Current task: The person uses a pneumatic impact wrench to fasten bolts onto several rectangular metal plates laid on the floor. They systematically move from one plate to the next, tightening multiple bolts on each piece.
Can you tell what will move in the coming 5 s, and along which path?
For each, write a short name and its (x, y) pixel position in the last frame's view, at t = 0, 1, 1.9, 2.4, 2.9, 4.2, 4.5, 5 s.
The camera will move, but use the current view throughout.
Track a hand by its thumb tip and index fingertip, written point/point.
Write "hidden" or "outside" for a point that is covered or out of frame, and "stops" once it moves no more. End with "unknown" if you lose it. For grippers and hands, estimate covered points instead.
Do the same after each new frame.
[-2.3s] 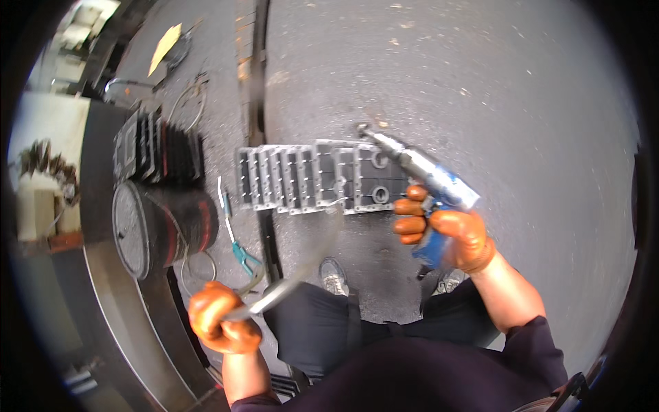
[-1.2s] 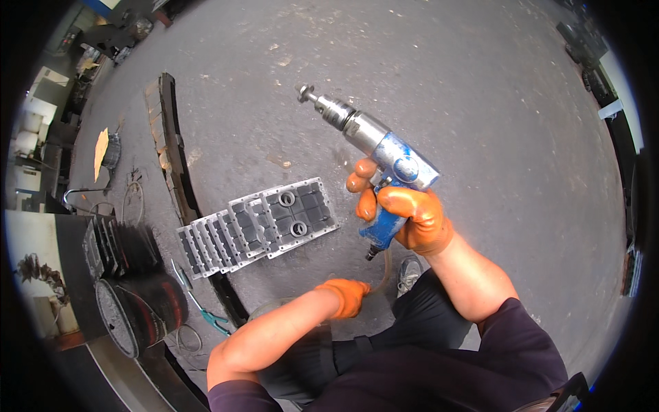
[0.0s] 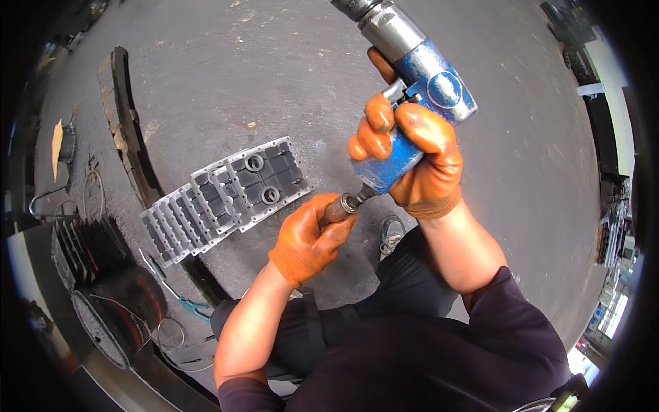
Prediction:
blue and silver pneumatic tool: (422, 82) (343, 115) (390, 200) (379, 201) (367, 201) (444, 170) (436, 170) (438, 175)
translucent air hose with metal coupler: (338, 210) (337, 220) (298, 216) (224, 205) (225, 202) (411, 262) (404, 270) (405, 277)
rectangular ribbed metal plate with two round ports: (268, 180) (268, 180) (268, 180) (268, 180) (268, 180) (265, 178) (269, 175) (354, 156)
left hand: (348, 220)/(350, 208) (354, 219)/(340, 209) (302, 204)/(291, 199) (297, 217)/(285, 224) (311, 233)/(306, 226) (262, 198)/(260, 158) (267, 191)/(272, 159) (346, 174)/(358, 152)
right hand: (415, 109)/(371, 61) (313, 184)/(315, 191) (409, 153)/(376, 111) (379, 136)/(368, 125) (354, 143)/(346, 133) (437, 175)/(436, 180) (430, 179)/(432, 177) (431, 185)/(434, 171)

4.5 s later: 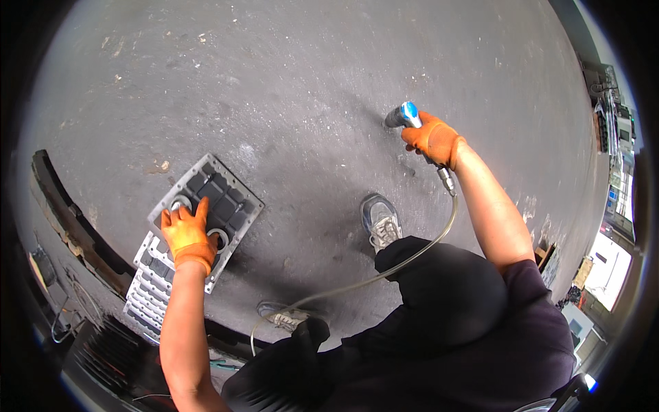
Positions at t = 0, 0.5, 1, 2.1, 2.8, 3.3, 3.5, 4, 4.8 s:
blue and silver pneumatic tool: (410, 119) (415, 124) (416, 106) (347, 74) (362, 90) (350, 91) (361, 92) (362, 98) (367, 112)
translucent air hose with metal coupler: (407, 262) (411, 272) (407, 268) (396, 248) (396, 260) (397, 254) (395, 261) (396, 261) (393, 270)
rectangular ribbed metal plate with two round ports: (207, 214) (298, 139) (296, 143) hidden (298, 146) stops
left hand: (213, 235)/(201, 196) (296, 167)/(299, 134) (310, 169)/(286, 131) unknown
right hand: (406, 135)/(408, 128) (409, 143)/(408, 120) (401, 118)/(401, 95) (336, 88)/(335, 77) (352, 107)/(347, 88) (342, 110)/(340, 91) (348, 110)/(346, 91) (352, 114)/(350, 103) (357, 131)/(353, 120)

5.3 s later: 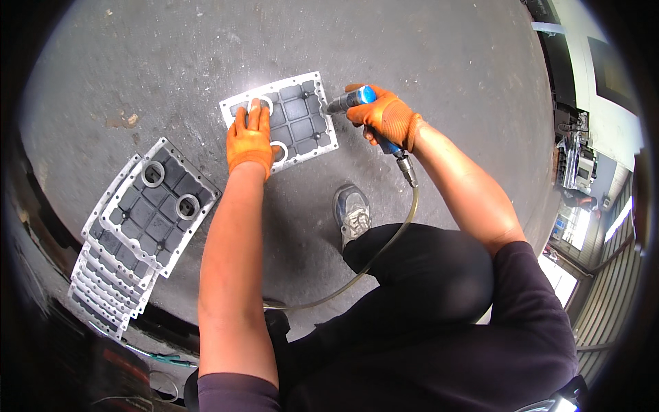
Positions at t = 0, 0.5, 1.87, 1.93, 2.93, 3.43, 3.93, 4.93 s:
blue and silver pneumatic tool: (361, 100) (376, 121) (371, 143) (371, 143) (358, 152) (345, 161) (330, 164) (302, 186)
translucent air hose with metal coupler: (373, 262) (375, 269) (376, 295) (376, 295) (371, 302) (371, 304) (364, 305) (358, 308)
right hand: (351, 113)/(350, 106) (364, 139)/(359, 116) (362, 158)/(357, 143) (360, 158)/(355, 143) (344, 171)/(338, 145) (332, 179)/(329, 150) (318, 182)/(314, 151) (294, 199)/(285, 164)

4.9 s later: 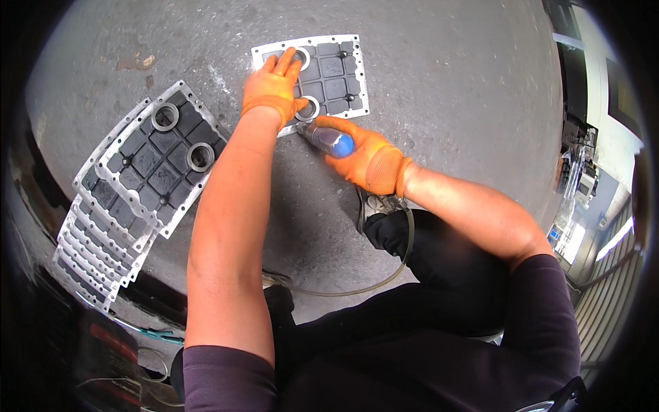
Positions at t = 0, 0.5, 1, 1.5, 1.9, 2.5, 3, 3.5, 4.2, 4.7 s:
blue and silver pneumatic tool: (336, 143) (323, 153) (299, 157) (319, 145) (315, 102) (316, 104) (314, 102) (308, 116) (318, 103) (311, 112)
translucent air hose with metal coupler: (386, 281) (385, 277) (377, 265) (388, 264) (392, 248) (387, 234) (382, 236) (380, 239) (381, 242) (387, 235)
left hand: (299, 102)/(294, 61) (298, 102)/(295, 63) (300, 103)/(299, 63) (281, 89)/(278, 68) (328, 116)/(320, 89) (333, 109)/(325, 83) (337, 104)/(324, 80) (329, 105)/(323, 88) (337, 105)/(323, 84) (336, 103)/(324, 86)
right hand: (326, 156)/(318, 119) (319, 164)/(302, 128) (299, 168)/(279, 136) (313, 160)/(296, 122) (306, 129)/(297, 89) (311, 125)/(298, 90) (310, 125)/(298, 93) (308, 134)/(291, 98) (308, 124)/(299, 89) (307, 132)/(293, 96)

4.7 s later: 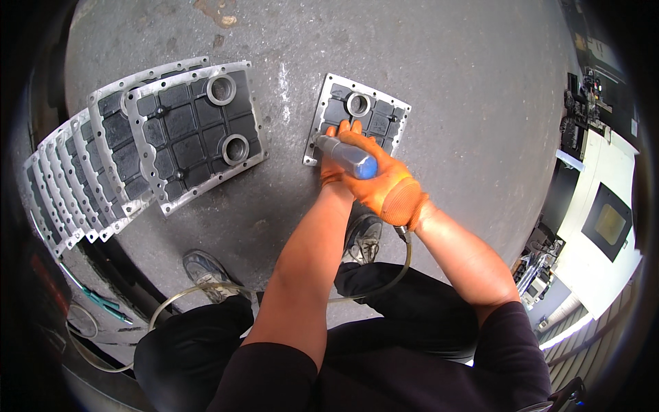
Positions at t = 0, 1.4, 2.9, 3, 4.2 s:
blue and silver pneumatic tool: (355, 162) (360, 150) (375, 119) (375, 119) (383, 91)
translucent air hose with metal coupler: (381, 289) (388, 282) (395, 280) (395, 281) (403, 277)
left hand: (360, 154)/(356, 133) (334, 136)/(343, 126) (366, 150)/(364, 121) (366, 149)/(365, 121) (370, 164)/(369, 128)
right hand: (345, 178)/(345, 138) (343, 166)/(346, 128) (361, 141)/(359, 101) (360, 139)/(358, 96) (369, 109)/(367, 75)

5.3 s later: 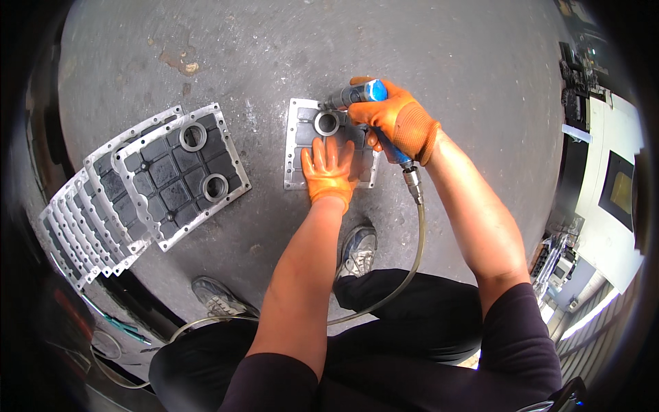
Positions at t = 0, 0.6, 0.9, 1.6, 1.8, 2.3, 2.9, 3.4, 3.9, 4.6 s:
blue and silver pneumatic tool: (369, 97) (341, 100) (347, 90) (387, 101) (373, 94) (415, 111) (424, 112) (450, 158) (445, 156) (449, 153)
translucent air hose with metal coupler: (391, 296) (407, 282) (402, 287) (400, 287) (404, 289) (400, 289) stops
right hand: (352, 111)/(354, 92) (335, 119)/(328, 88) (337, 114)/(334, 85) (377, 116)/(374, 116) (362, 120)/(359, 100) (403, 132)/(396, 107) (412, 122)/(406, 116) (440, 162)/(438, 157) (439, 159)/(437, 149) (439, 157)/(437, 154)

